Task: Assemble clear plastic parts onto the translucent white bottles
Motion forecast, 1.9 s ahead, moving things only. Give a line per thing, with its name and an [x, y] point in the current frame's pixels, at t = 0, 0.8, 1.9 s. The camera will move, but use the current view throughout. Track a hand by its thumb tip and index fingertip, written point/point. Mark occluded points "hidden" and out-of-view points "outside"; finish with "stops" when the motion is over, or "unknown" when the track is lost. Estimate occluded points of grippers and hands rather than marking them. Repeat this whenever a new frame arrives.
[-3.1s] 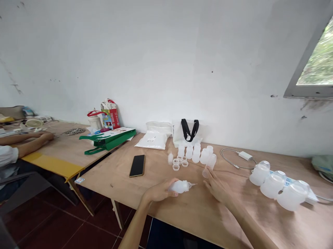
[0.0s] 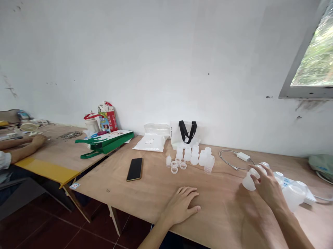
left hand: [201, 210]/[201, 196] [199, 206]/[201, 196] [192, 199]/[194, 189]

